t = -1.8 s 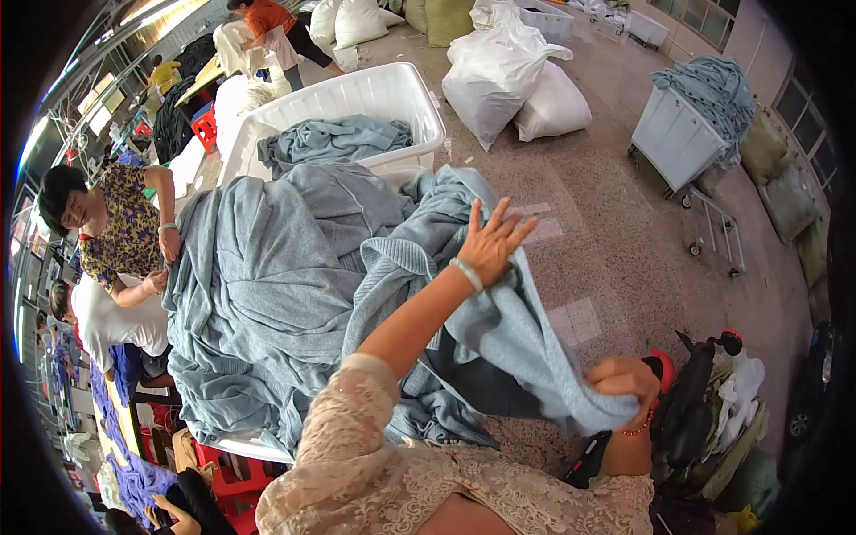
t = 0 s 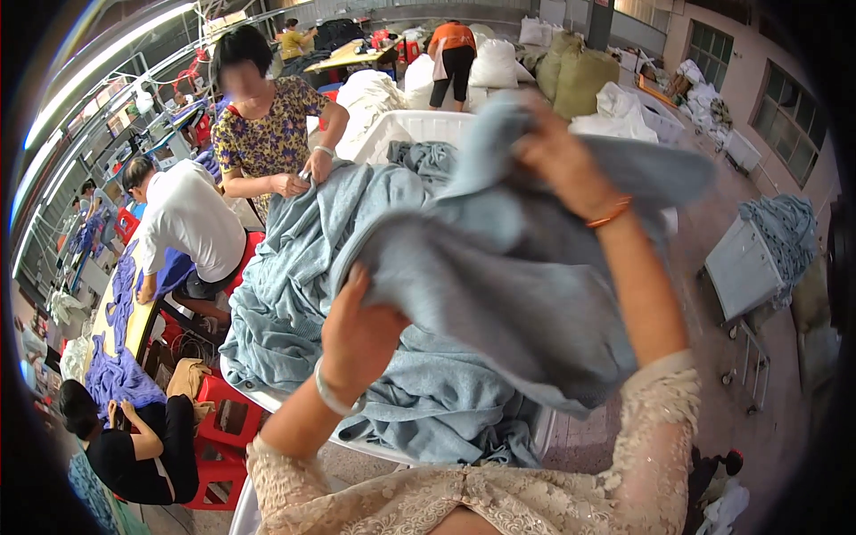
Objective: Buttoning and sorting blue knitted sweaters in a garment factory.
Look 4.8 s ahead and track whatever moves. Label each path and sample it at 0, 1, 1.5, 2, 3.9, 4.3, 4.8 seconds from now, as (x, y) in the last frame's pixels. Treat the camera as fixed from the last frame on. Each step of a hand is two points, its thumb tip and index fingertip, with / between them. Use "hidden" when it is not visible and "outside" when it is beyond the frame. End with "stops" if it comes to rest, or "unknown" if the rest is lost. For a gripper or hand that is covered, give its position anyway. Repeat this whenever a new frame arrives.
blue knitted cardigan: (502, 267) (469, 300) (472, 289) (468, 279) stops
left hand: (356, 269)/(401, 247) (343, 372)/(341, 371) (379, 315)/(380, 305) (439, 267)/(444, 243) (423, 344)/(424, 335) (445, 322)/(449, 300) (442, 310)/(444, 299)
right hand: (534, 165)/(529, 134) (571, 405)/(557, 389) (601, 315)/(600, 311) (518, 244)/(513, 234) (441, 340)/(442, 335) (452, 337)/(457, 330) (446, 340)/(452, 332)

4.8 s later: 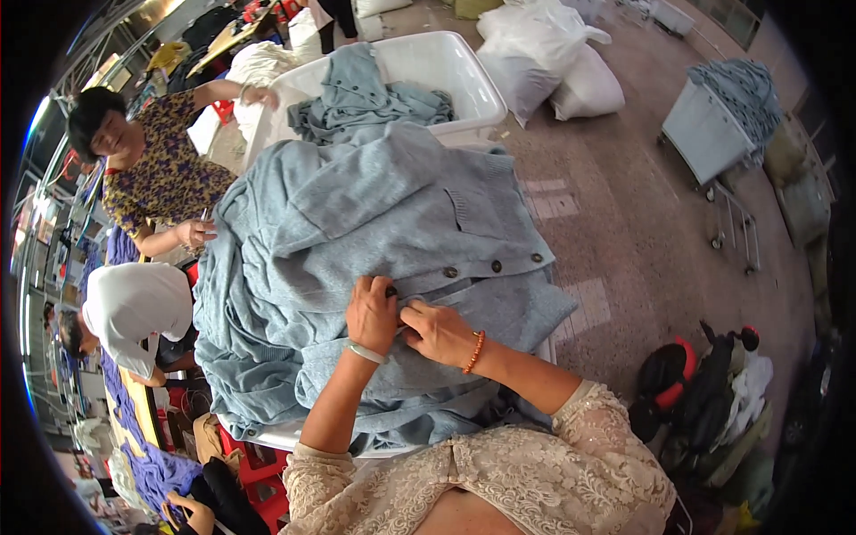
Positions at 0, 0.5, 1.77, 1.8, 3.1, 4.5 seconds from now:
blue knitted cardigan: (401, 254) (412, 251) (414, 256) (413, 258) (424, 254) (396, 279)
left hand: (391, 297)/(388, 284) (386, 302)/(386, 300) (377, 310)/(376, 306) (377, 310)/(376, 306) (445, 290)/(442, 286) (457, 299)/(457, 285)
right hand: (407, 333)/(408, 322) (395, 320)/(396, 301) (397, 323)/(396, 316) (396, 323)/(397, 317) (459, 314)/(460, 306) (467, 298)/(463, 281)

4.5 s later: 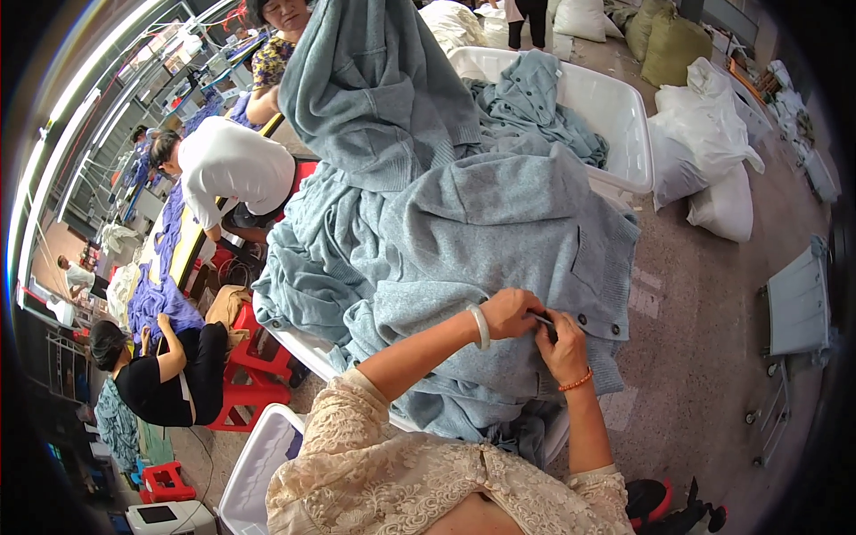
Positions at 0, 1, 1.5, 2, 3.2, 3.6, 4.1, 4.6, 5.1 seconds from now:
blue knitted cardigan: (495, 274) (531, 276) (526, 268) (519, 261) (519, 262) (541, 267) (534, 262) (528, 266) (518, 265)
left hand: (533, 322)/(539, 310) (524, 307)/(524, 302) (555, 320)/(558, 314) (555, 323)/(557, 313) (558, 336)/(561, 333) (559, 324)/(555, 316) (586, 342)/(588, 333) (592, 347)/(590, 344) (605, 350)/(601, 348)
right hand: (542, 325)/(548, 309) (558, 357)/(565, 354) (562, 351)/(567, 351) (556, 350)/(560, 346) (573, 353)/(571, 348) (581, 366)/(588, 365) (601, 368)/(604, 368) (604, 370)/(603, 368) (605, 364)/(615, 348)

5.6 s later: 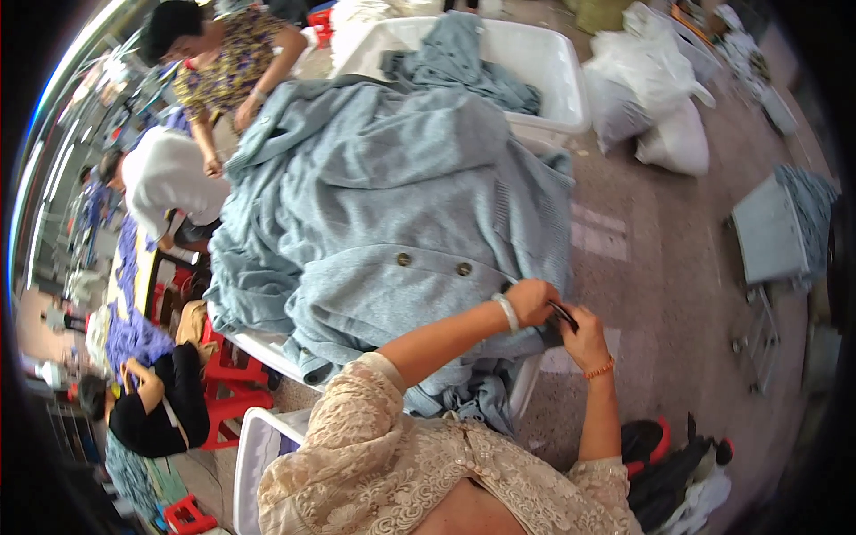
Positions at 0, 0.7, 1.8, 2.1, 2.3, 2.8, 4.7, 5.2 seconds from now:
blue knitted cardigan: (428, 227) (479, 243) (621, 416) (636, 280) (586, 54) (487, 69) stops
blue knitted cardigan: hidden hidden (400, 328) (400, 328) (400, 328) (411, 324) (424, 209) (436, 249)
left hand: (548, 311)/(554, 305) (440, 276)/(450, 245) (316, 340)/(321, 309) (351, 373)/(353, 338) (349, 360)/(360, 343) (445, 358)/(448, 331) (216, 102)/(227, 80) (376, 358)/(386, 342)
right hand: (564, 319)/(561, 306) (677, 310)/(670, 307) (671, 362)/(673, 368) (682, 190)/(690, 194) (626, 48)/(630, 35) (463, 366)/(446, 351) (542, 359)/(542, 321) (428, 366)/(431, 347)

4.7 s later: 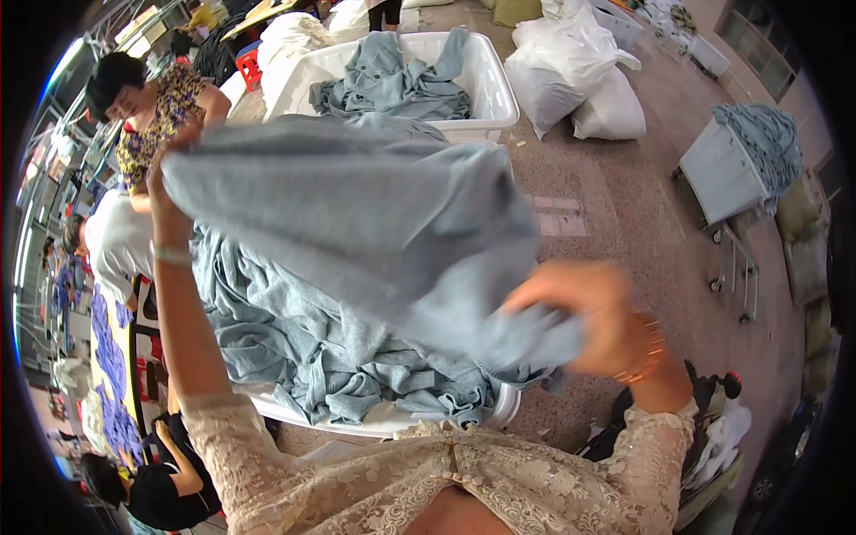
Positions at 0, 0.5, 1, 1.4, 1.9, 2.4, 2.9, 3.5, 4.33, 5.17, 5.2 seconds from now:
blue knitted cardigan: (388, 227) (407, 265) (405, 298) (392, 283) (382, 286) (401, 284) (384, 274) (392, 285) (391, 291) (377, 282) (374, 284)
left hand: (174, 154)/(182, 130) (370, 379)/(376, 362) (244, 380)/(249, 392) (378, 352)/(350, 320) (280, 428)/(283, 416) (305, 354)/(299, 337) (280, 273)/(276, 269) (288, 313)/(276, 284) (290, 330)/(284, 323) (319, 337)/(312, 321) (319, 339)/(312, 323)
right hand: (528, 344)/(520, 309) (421, 376)/(420, 358) (542, 308)/(546, 295) (446, 316)/(447, 310) (528, 271)/(506, 261) (499, 201)/(505, 203) (390, 153)/(405, 145) (450, 192)/(426, 161) (474, 244)/(478, 237) (446, 194)/(442, 186) (425, 202)/(420, 195)

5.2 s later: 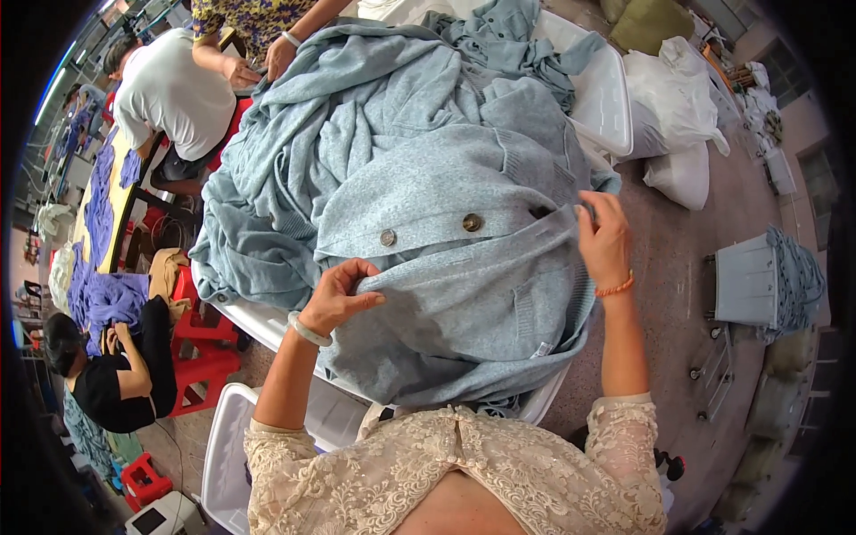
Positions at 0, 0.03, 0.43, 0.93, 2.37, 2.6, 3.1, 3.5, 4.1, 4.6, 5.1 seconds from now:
blue knitted cardigan: (455, 254) (450, 256) (450, 254) (442, 255) (484, 263) (485, 262) (478, 250) (481, 255) (489, 254) (499, 253) (507, 248)
left hand: (383, 301)/(378, 279) (382, 303)/(376, 280) (384, 305)/(376, 287) (356, 324)/(358, 312) (381, 251)/(380, 250) (377, 263)/(378, 260) (379, 266)/(386, 259) (380, 261)/(386, 256) (440, 246)/(446, 228) (464, 240)/(460, 241) (456, 256)/(466, 247)
right hand: (584, 208)/(583, 199) (568, 209)/(565, 199) (392, 302)/(384, 273) (399, 277)/(403, 272) (390, 279)/(391, 264) (393, 282)/(396, 259) (415, 277)/(405, 260) (416, 272)/(406, 260) (474, 281)/(480, 280) (476, 268)/(479, 266) (474, 265)/(476, 248)

